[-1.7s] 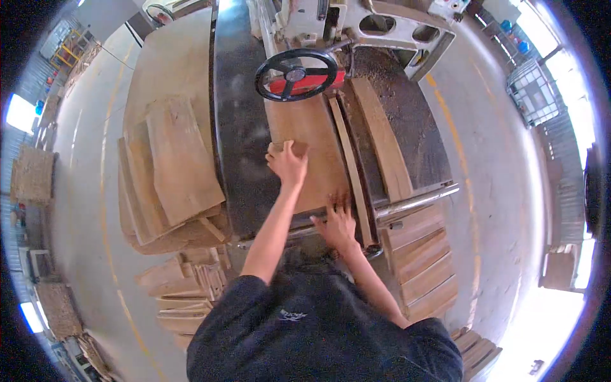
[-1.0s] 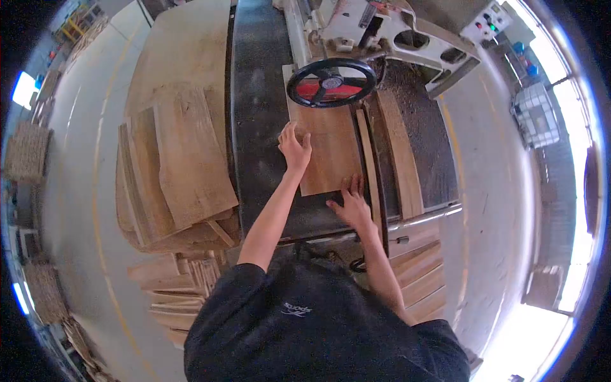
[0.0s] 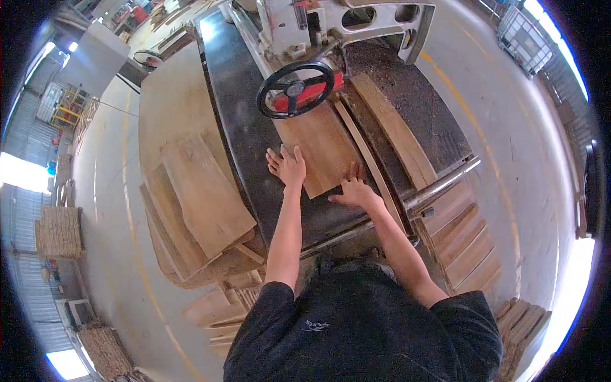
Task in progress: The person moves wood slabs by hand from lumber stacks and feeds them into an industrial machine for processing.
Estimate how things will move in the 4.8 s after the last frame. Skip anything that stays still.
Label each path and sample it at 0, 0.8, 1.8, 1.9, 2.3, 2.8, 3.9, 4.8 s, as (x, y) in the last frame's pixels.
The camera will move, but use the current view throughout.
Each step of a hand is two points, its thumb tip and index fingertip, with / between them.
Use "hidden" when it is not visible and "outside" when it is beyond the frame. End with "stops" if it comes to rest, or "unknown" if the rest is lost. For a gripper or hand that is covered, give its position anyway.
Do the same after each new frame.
wide reddish wood slab: (313, 138) (313, 138) (313, 141) (312, 141) (313, 141) (305, 126) (245, 72) hidden
cracked wavy-edged wood slab: hidden hidden hidden hidden (205, 14) (205, 14) (205, 14) (225, 81)
right hand: (327, 201)/(345, 172) (330, 203)/(345, 172) (333, 204)/(346, 172) (332, 204)/(347, 173) (339, 205)/(350, 174) (333, 196)/(343, 165) (339, 177)/(339, 170) (346, 178)/(342, 169)

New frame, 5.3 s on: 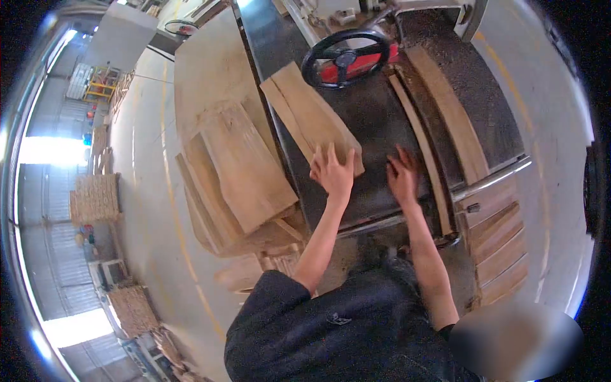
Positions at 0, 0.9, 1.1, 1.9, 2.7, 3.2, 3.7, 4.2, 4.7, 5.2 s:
cracked wavy-edged wood slab: (310, 117) (382, 143) (380, 140) (360, 89) (283, 37) hidden hidden hidden hidden hidden
straight-edged wood board: hidden hidden hidden hidden outside outside (292, 82) (414, 214) (437, 180) (367, 121)
left hand: (350, 151)/(327, 143) (412, 190)/(390, 181) (409, 181)/(385, 171) (350, 106)/(340, 103) (338, 126)/(341, 118) (306, 107)/(309, 107) (300, 105)/(283, 102) (390, 215)/(373, 205) (401, 187)/(388, 176) (382, 135)/(365, 122)
right hand: (390, 167)/(390, 157) (416, 210)/(422, 195) (416, 202)/(420, 187) (389, 126)/(389, 117) (381, 129)/(383, 126) (388, 154)/(390, 152) (384, 157)/(388, 152) (403, 245)/(402, 225) (405, 235)/(412, 213) (389, 187)/(395, 159)

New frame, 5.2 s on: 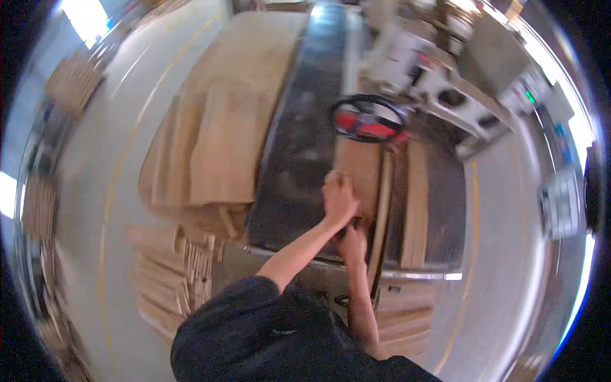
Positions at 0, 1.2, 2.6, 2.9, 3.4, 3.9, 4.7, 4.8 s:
wide wavy-edged wood slab: (226, 148) (285, 200) (348, 173) (343, 157) (341, 128) (334, 89) stops
cracked wood plank: hidden hidden hidden (304, 43) (296, 88) (296, 137) (372, 240) (373, 231)
left hand: (354, 192)/(347, 174) (281, 212)/(258, 199) (328, 167)/(322, 161) (322, 146)/(319, 143) (286, 102)/(276, 91) (306, 168)/(286, 148) (354, 258)/(342, 235) (357, 251)/(344, 228)
right hand: (334, 236)/(351, 217) (338, 244)/(344, 235) (328, 252)/(349, 232) (331, 225)/(351, 210) (348, 181)/(359, 166) (329, 221)/(336, 208) (330, 295)/(345, 281) (327, 290)/(347, 273)

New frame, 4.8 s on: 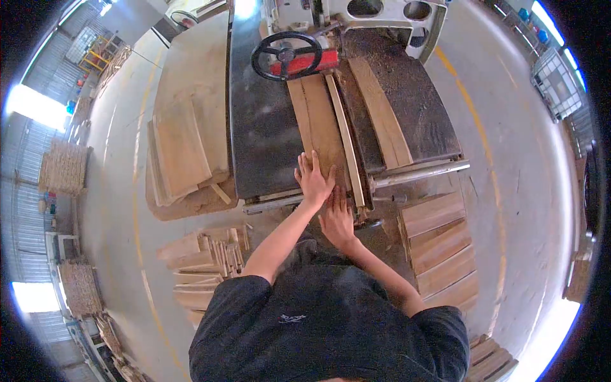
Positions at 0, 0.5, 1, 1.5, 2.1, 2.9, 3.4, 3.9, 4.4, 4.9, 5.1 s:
cracked wood plank: (319, 132) (299, 96) (284, 74) hidden hidden hidden hidden hidden hidden hidden hidden
narrow wood plank: hidden outside outside (226, 50) (246, 112) (306, 161) (317, 121) (301, 85) (306, 82) hidden hidden
tapered wood board: hidden hidden hidden hidden hidden hidden hidden (224, 30) (239, 70) (271, 130) (294, 146)
left hand: (333, 167)/(312, 151) (319, 117)/(299, 106) (286, 115)/(281, 105) (256, 87)/(236, 78) (284, 146)/(269, 141) (318, 190)/(302, 176) (327, 146)/(316, 133) (281, 106)/(280, 100) (248, 91)/(233, 83) (301, 174)/(276, 159) (321, 198)/(298, 178)
right hand: (322, 216)/(333, 192) (304, 162)/(318, 148) (296, 121)/(310, 104) (306, 132)/(311, 119) (314, 200)/(319, 185) (315, 216)/(316, 205) (313, 194)/(332, 171) (295, 138)/(318, 115) (301, 112)/(315, 96) (318, 200)/(323, 181) (329, 216)/(330, 196)

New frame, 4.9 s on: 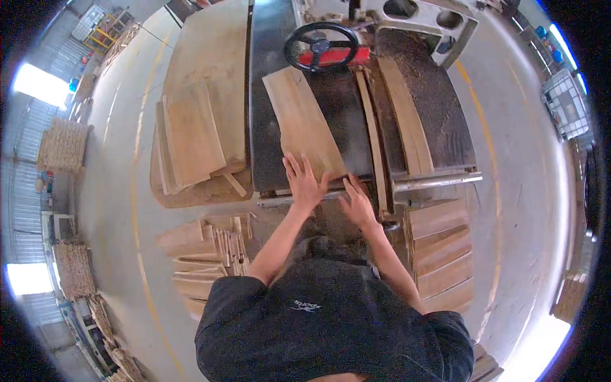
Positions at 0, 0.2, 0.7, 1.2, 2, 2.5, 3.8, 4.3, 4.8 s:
tapered wood board: (304, 124) (328, 145) (346, 129) (329, 93) (313, 71) hidden hidden hidden hidden
wide pale-edged wood slab: (195, 134) (195, 134) (195, 134) (195, 134) (204, 142) (262, 165) (330, 114) stops
left hand: (326, 172)/(301, 154) (345, 199)/(324, 177) (350, 179)/(334, 154) (344, 124)/(325, 102) (201, 163)/(186, 161) (269, 201)/(252, 199) (324, 141)/(298, 134) stops
right hand: (340, 200)/(347, 181) (351, 218)/(354, 197) (350, 202)/(356, 180) (327, 152)/(347, 130) (331, 139)/(339, 123) (336, 181)/(342, 165) (333, 192)/(348, 164) unknown

